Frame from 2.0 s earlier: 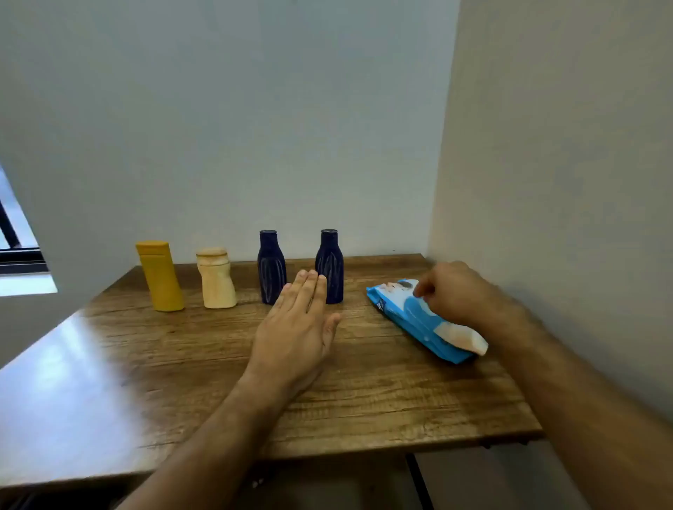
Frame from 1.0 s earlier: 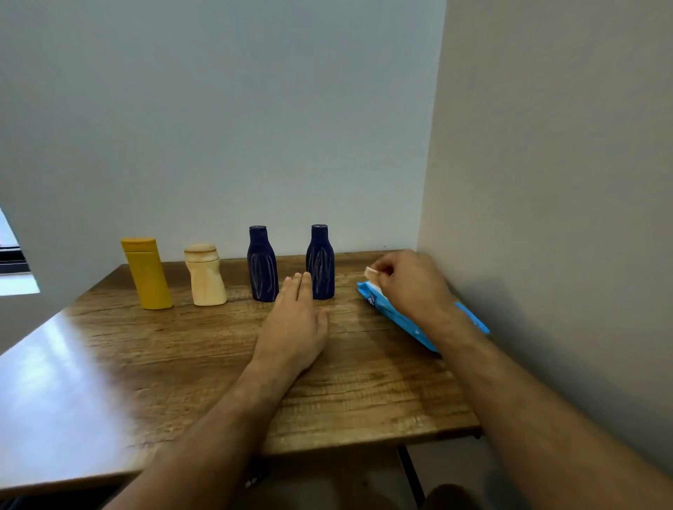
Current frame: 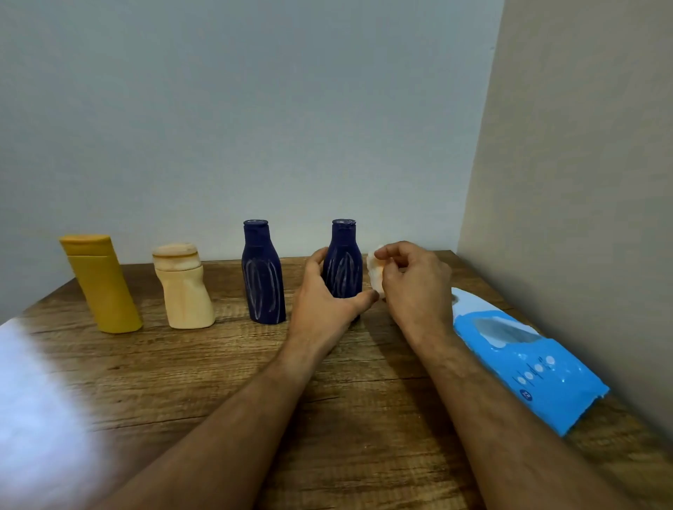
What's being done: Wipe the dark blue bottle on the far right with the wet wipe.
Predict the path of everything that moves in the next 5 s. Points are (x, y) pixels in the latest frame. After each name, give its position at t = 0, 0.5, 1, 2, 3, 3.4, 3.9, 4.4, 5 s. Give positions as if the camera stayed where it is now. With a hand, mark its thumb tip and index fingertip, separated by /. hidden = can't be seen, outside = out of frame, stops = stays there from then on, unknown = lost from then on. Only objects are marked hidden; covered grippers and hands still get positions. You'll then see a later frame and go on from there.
white wet wipe: (375, 270) (374, 259) (368, 261) (339, 293) (341, 299) (348, 265) (348, 263) (348, 260) (347, 251)
dark blue bottle: (343, 267) (351, 277) (345, 289) (331, 277) (333, 280) (343, 285) stops
left hand: (379, 293)/(329, 246) (344, 253)/(351, 239) (341, 256)/(354, 262) (309, 249)/(349, 268) (310, 253)/(355, 272) (320, 258)/(360, 267) (322, 256)/(363, 267) (323, 253)/(364, 264) (316, 253)/(358, 259)
right hand: (393, 255)/(380, 247) (384, 265)/(369, 257) (372, 275)/(356, 263) (341, 306)/(333, 294) (345, 309)/(335, 300) (351, 276)/(346, 261) (353, 275)/(344, 257) (353, 270)/(346, 255) (355, 260)/(349, 247)

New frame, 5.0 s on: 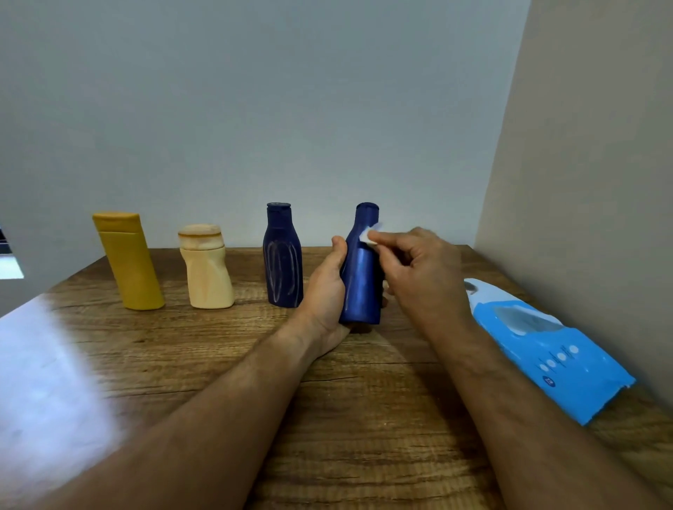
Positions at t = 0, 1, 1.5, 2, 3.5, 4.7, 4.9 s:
white wet wipe: (369, 234) (370, 251) (358, 275) (355, 304) (363, 267) (361, 266) (349, 308)
dark blue bottle: (363, 265) (364, 267) (361, 265) (356, 260) (369, 268) (368, 264) (353, 254)
left hand: (337, 236)/(378, 245) (338, 239)/(379, 250) (337, 237)/(378, 255) (330, 236)/(375, 258) (352, 242)/(387, 255) (343, 239)/(382, 252) (327, 235)/(370, 252)
right hand: (376, 244)/(371, 231) (376, 257)/(368, 248) (365, 279)/(353, 272) (359, 307)/(351, 306) (369, 277)/(355, 265) (366, 273)/(357, 261) (350, 305)/(349, 306)

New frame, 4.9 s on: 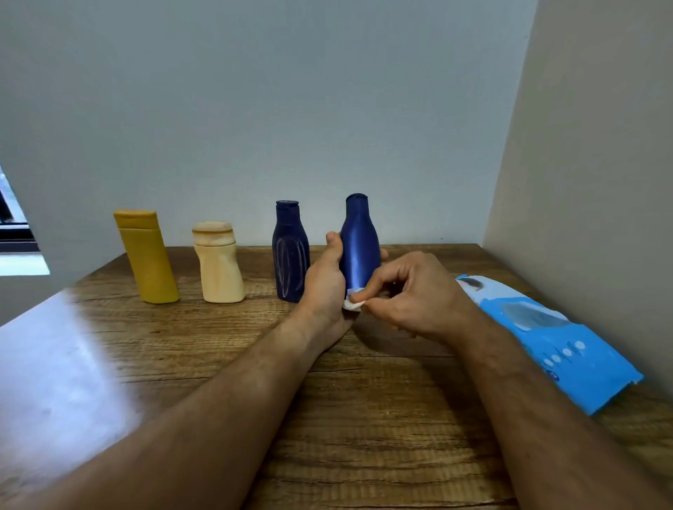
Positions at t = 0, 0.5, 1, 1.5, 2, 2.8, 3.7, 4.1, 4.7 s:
white wet wipe: (353, 301) (358, 302) (357, 298) (364, 269) (372, 252) (384, 233) (354, 273) (358, 273) (352, 279)
dark blue bottle: (359, 250) (362, 255) (364, 253) (372, 259) (372, 260) (376, 264) (372, 258) (378, 261) (366, 251)
left hand: (333, 231)/(375, 248) (335, 235)/(377, 254) (338, 233)/(378, 250) (345, 235)/(381, 239) (362, 248)/(374, 238) (361, 251)/(381, 242) (358, 258)/(380, 244) (362, 256)/(380, 244) (340, 235)/(367, 245)
right hand: (354, 298)/(353, 299) (360, 300)/(359, 302) (359, 297)/(355, 297) (374, 272)/(363, 263) (379, 253)/(376, 246) (383, 236)/(383, 228) (364, 283)/(352, 271) (368, 282)/(355, 270) (358, 292)/(352, 289)

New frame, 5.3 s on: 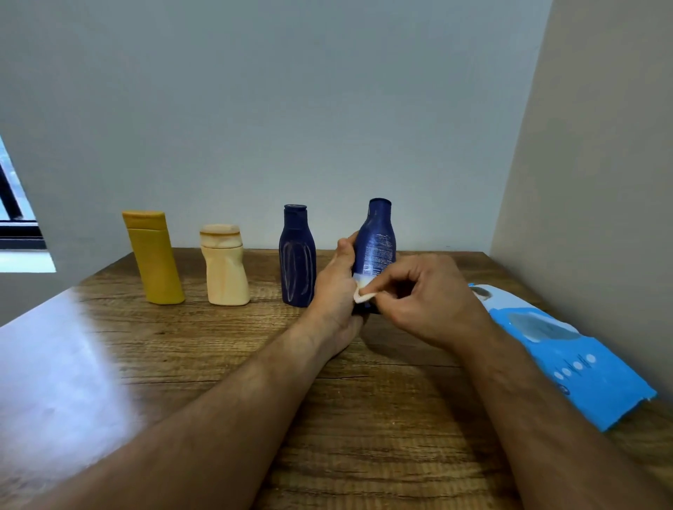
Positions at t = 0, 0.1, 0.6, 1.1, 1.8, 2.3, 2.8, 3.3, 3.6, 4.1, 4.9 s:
white wet wipe: (363, 290) (374, 254) (384, 239) (379, 241) (406, 225) (413, 224) (410, 220) (411, 219) (381, 249) (378, 257) (397, 238)
dark blue bottle: (374, 253) (381, 261) (380, 261) (381, 264) (391, 261) (394, 263) (394, 259) (394, 265) (383, 261) (383, 261) (387, 268)
left hand: (343, 240)/(372, 237) (349, 243)/(377, 235) (351, 242)/(380, 236) (362, 242)/(384, 234) (392, 298)/(396, 230) (399, 303)/(399, 236) (396, 302)/(400, 229) (389, 300)/(396, 235) (376, 288)/(384, 232) (375, 275)/(377, 234) (368, 253)/(394, 265)
right hand: (372, 292)/(358, 284) (384, 265)/(373, 252) (394, 252)/(385, 235) (388, 253)/(380, 236) (412, 241)/(403, 221) (419, 238)/(408, 218) (418, 236)/(406, 216) (422, 236)/(407, 216) (397, 256)/(379, 242) (387, 265)/(376, 249) (396, 234)/(394, 235)

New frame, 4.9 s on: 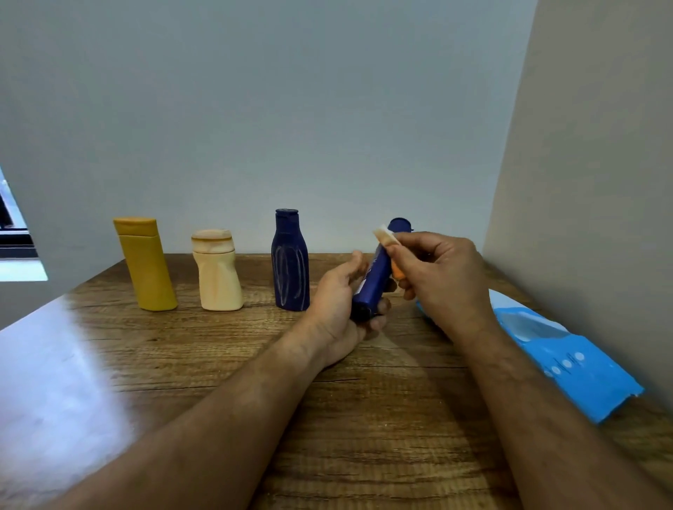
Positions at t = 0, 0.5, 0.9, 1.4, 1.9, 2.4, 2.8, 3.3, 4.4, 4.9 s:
white wet wipe: (387, 240) (388, 239) (379, 258) (363, 281) (362, 290) (373, 278) (383, 256) (406, 242) (394, 244) (391, 244)
dark blue bottle: (379, 270) (378, 276) (385, 270) (373, 258) (368, 261) (372, 276) (369, 273) (381, 278) (380, 273) (372, 261)
left hand: (360, 256)/(386, 268) (364, 245)/(397, 272) (370, 255)/(403, 261) (346, 251)/(378, 261) (352, 252)/(379, 262) (365, 272)/(371, 249) (369, 264)/(373, 246) (377, 258)/(383, 251) (397, 280)/(393, 247) (385, 266)/(380, 242)
right hand: (386, 236)/(384, 237) (388, 235)/(388, 236) (374, 250)/(379, 257) (379, 281)/(365, 273) (367, 290)/(367, 290) (369, 275)/(377, 281) (386, 255)/(384, 258) (407, 237)/(403, 244) (398, 240)/(393, 248) (398, 245)/(391, 230)

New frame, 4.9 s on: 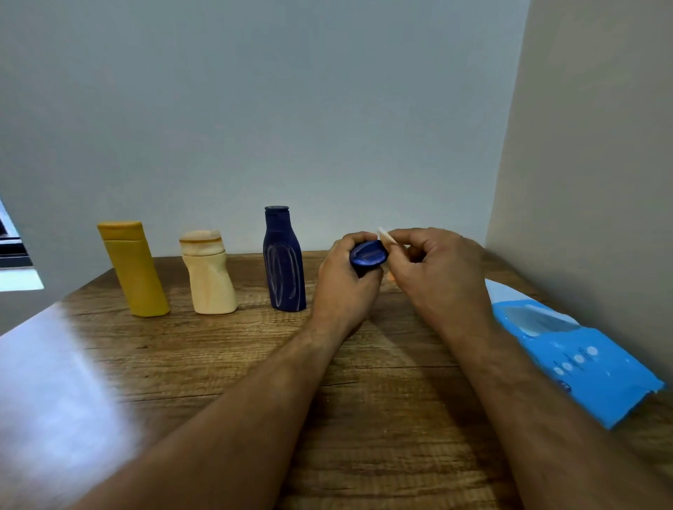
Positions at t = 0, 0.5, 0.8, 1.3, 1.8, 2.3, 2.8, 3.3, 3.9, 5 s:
white wet wipe: (386, 239) (359, 258) (379, 241) (388, 230) (368, 251) (379, 246) (381, 244) (393, 231) (386, 239) (406, 226)
dark blue bottle: (368, 257) (375, 253) (366, 252) (378, 253) (380, 246) (377, 253) (369, 251) (375, 248) (369, 263) (376, 259)
left hand: (382, 262)/(376, 236) (372, 261)/(368, 238) (381, 254)/(375, 237) (387, 252)/(381, 231) (375, 249)/(378, 235) (382, 249)/(382, 235) (387, 253)/(382, 234) (394, 254)/(391, 235) (364, 243)/(387, 237) (386, 293)/(398, 244)
right hand: (393, 239)/(386, 224) (360, 271)/(349, 252) (386, 251)/(379, 230) (391, 245)/(388, 221) (373, 267)/(365, 248) (380, 260)/(378, 245) (384, 257)/(378, 240) (397, 241)/(391, 226) (389, 240)/(385, 229) (413, 225)/(405, 214)

